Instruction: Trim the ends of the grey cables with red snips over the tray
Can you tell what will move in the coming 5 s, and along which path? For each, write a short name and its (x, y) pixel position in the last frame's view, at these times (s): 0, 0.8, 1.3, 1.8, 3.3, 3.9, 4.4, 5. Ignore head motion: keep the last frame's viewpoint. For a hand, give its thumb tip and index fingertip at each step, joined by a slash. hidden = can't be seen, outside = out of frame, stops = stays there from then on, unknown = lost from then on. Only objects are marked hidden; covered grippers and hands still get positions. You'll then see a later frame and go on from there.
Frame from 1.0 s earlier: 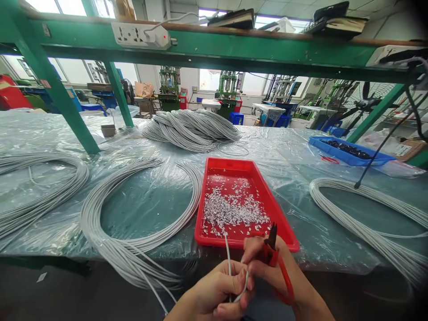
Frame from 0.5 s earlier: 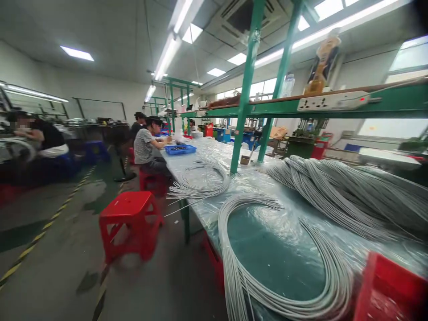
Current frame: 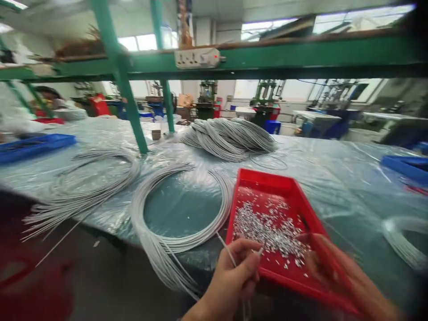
red-handled snips: (321, 259) outside (353, 298) outside outside outside outside outside
bunch of grey cables: (242, 276) (256, 313) (273, 314) outside (264, 314) outside outside outside
left hand: (263, 254)/(262, 252) (294, 299)/(290, 306) (305, 317)/(309, 319) (306, 313)/outside (284, 307)/outside outside outside outside
right hand: (314, 261)/(297, 243) outside/(297, 318) (338, 302)/(320, 257) outside/(315, 292) outside/(286, 316) outside/(305, 314) outside (280, 317)/outside

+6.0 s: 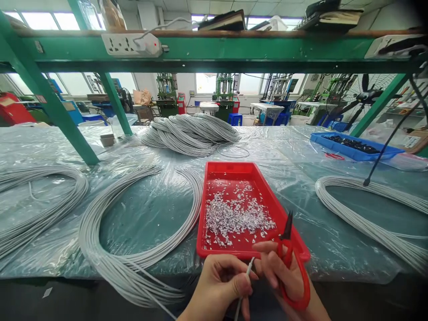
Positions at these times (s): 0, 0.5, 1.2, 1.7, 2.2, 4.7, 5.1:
red-handled snips: (279, 279) (278, 270) (267, 256) (260, 247) (259, 255) (293, 272) (293, 289)
bunch of grey cables: (243, 287) (243, 301) (225, 276) (226, 280) (231, 275) (230, 269) (233, 290)
left hand: (248, 279)/(255, 284) (256, 277)/(256, 298) (234, 243)/(230, 243) (236, 246)/(230, 255) (243, 251)/(243, 266) (253, 235)/(250, 241) (261, 251)/(257, 251)

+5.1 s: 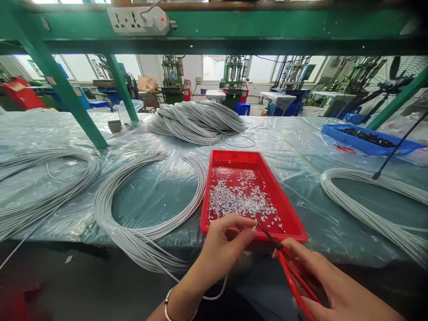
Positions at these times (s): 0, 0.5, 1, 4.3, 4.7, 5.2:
red-handled snips: (289, 266) (286, 271) (298, 242) hidden hidden hidden
left hand: (261, 230)/(258, 230) (254, 235)/(261, 240) (257, 225)/(250, 225) unknown
right hand: (286, 284)/(270, 242) (282, 280)/(266, 257) (285, 245)/(275, 219) unknown

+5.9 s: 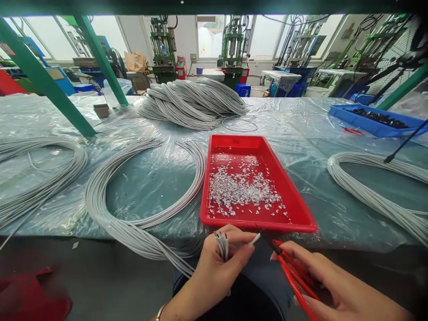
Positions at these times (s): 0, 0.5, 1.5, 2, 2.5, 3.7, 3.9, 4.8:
red-handled snips: (292, 270) (291, 270) hidden hidden hidden (285, 256) (289, 248) (317, 251)
bunch of grey cables: (225, 260) (228, 262) (238, 262) (237, 259) (235, 253) (227, 247) (226, 242) (237, 251)
left hand: (256, 245)/(264, 240) (246, 232)/(255, 236) (264, 245)/(272, 258) (261, 234)/(263, 247) (260, 234)/(266, 246) (255, 224)/(257, 225) (256, 219)/(258, 222) (258, 229)/(266, 224)
right hand: (289, 286)/(269, 245) (292, 305)/(271, 248) unknown

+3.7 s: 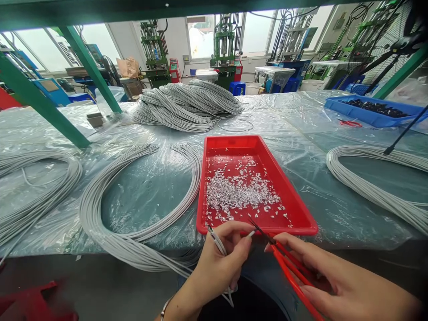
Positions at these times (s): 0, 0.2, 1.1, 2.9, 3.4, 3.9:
red-handled snips: (286, 263) (289, 256) (319, 256) hidden hidden (286, 246)
bunch of grey cables: (224, 259) (223, 254) (234, 264) (223, 267) (232, 282) (233, 274)
left hand: (251, 233)/(255, 232) (252, 228)/(255, 229) (254, 239)/(263, 232) (270, 251)/(253, 257) (257, 262)/(253, 289) (282, 272)/(271, 275)
right hand: (294, 283)/(266, 236) (282, 261)/(261, 241) (336, 286)/(291, 223) unknown

